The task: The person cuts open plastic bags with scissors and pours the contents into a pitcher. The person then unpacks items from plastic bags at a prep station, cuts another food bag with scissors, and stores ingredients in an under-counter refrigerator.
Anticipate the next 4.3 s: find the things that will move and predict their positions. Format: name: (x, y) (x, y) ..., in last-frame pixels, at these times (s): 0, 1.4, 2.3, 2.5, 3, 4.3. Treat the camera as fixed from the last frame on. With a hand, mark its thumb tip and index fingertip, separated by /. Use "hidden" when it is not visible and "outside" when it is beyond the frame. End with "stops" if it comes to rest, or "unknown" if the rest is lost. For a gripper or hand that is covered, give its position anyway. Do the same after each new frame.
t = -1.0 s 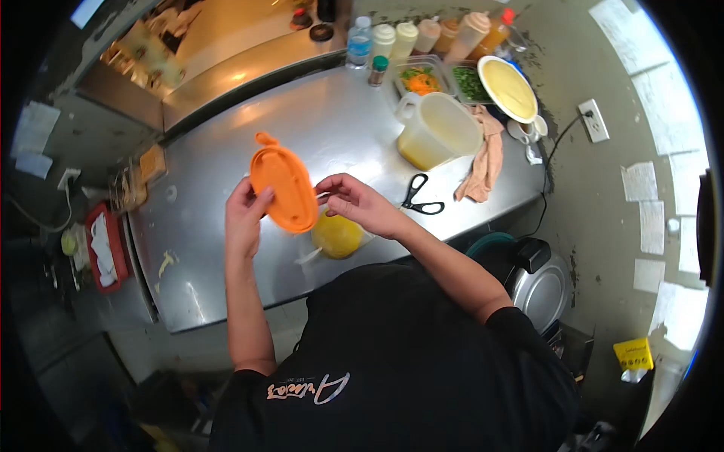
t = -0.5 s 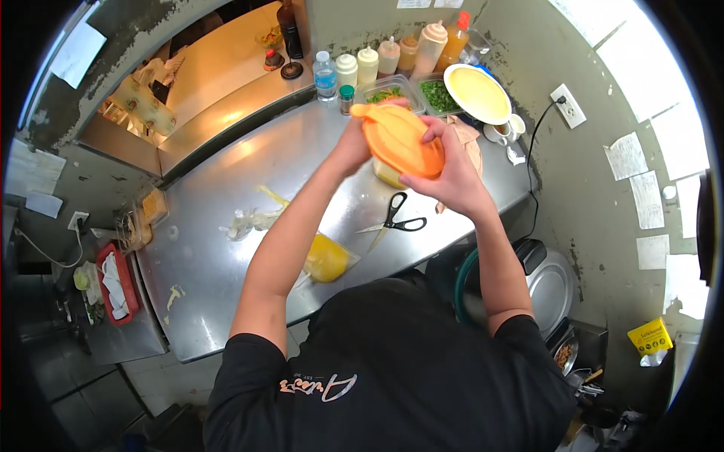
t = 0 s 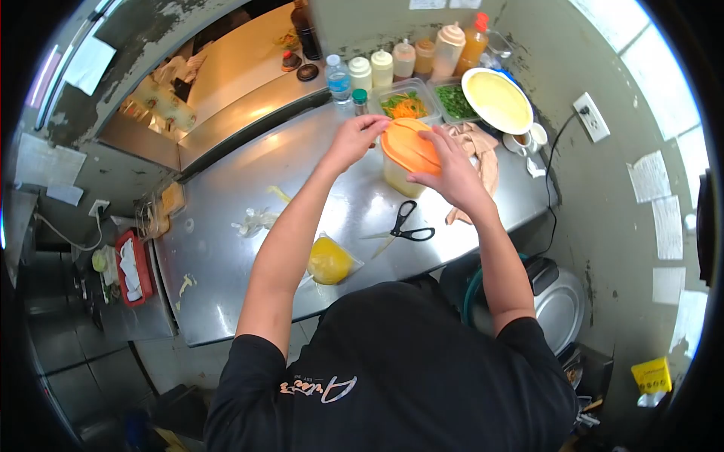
orange pitcher lid: (412, 146) (178, 128) (151, 125) stops
translucent plastic pitcher: (405, 173) (199, 152) (175, 135) stops
black-handled scissors: (402, 229) (402, 229) (398, 230) (420, 231) (434, 196) (434, 196)
plastic bag of yellow puree: (329, 261) (329, 261) (329, 261) (329, 261) (330, 259) (362, 360)
left hand: (386, 123)/(390, 123) (174, 163)/(179, 160) (249, 217)/(244, 210) (276, 247)/(274, 238) (338, 276)/(307, 253) (365, 360)/(363, 356)
right hand: (415, 178)/(428, 135) (400, 250)/(400, 227) (407, 240)/(400, 223) (422, 239)/(423, 223) (401, 245)/(394, 228) (438, 296)/(445, 289)

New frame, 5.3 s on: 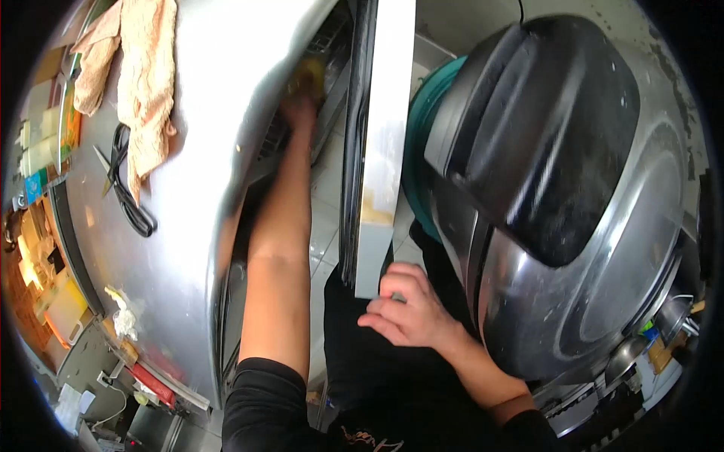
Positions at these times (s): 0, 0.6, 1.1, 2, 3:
black-handled scissors: (120, 179) (120, 179) (120, 179) (118, 201) (234, 436)
crumpled empty plastic bag: (122, 315) (122, 315) (122, 315) (134, 339) (377, 425)
stainless steel refrigerator door: (382, 153) (373, 112) (240, 187) hidden hidden
left hand: (309, 76)/(291, 74) (314, 97)/(302, 90) (261, 381)/(275, 369) (142, 351)/(131, 343) (382, 422)/(378, 420)
right hand: (363, 324)/(374, 311) (353, 316)/(367, 309) (333, 374)/(317, 358) (118, 221)/(99, 199) (235, 450)/(229, 451)

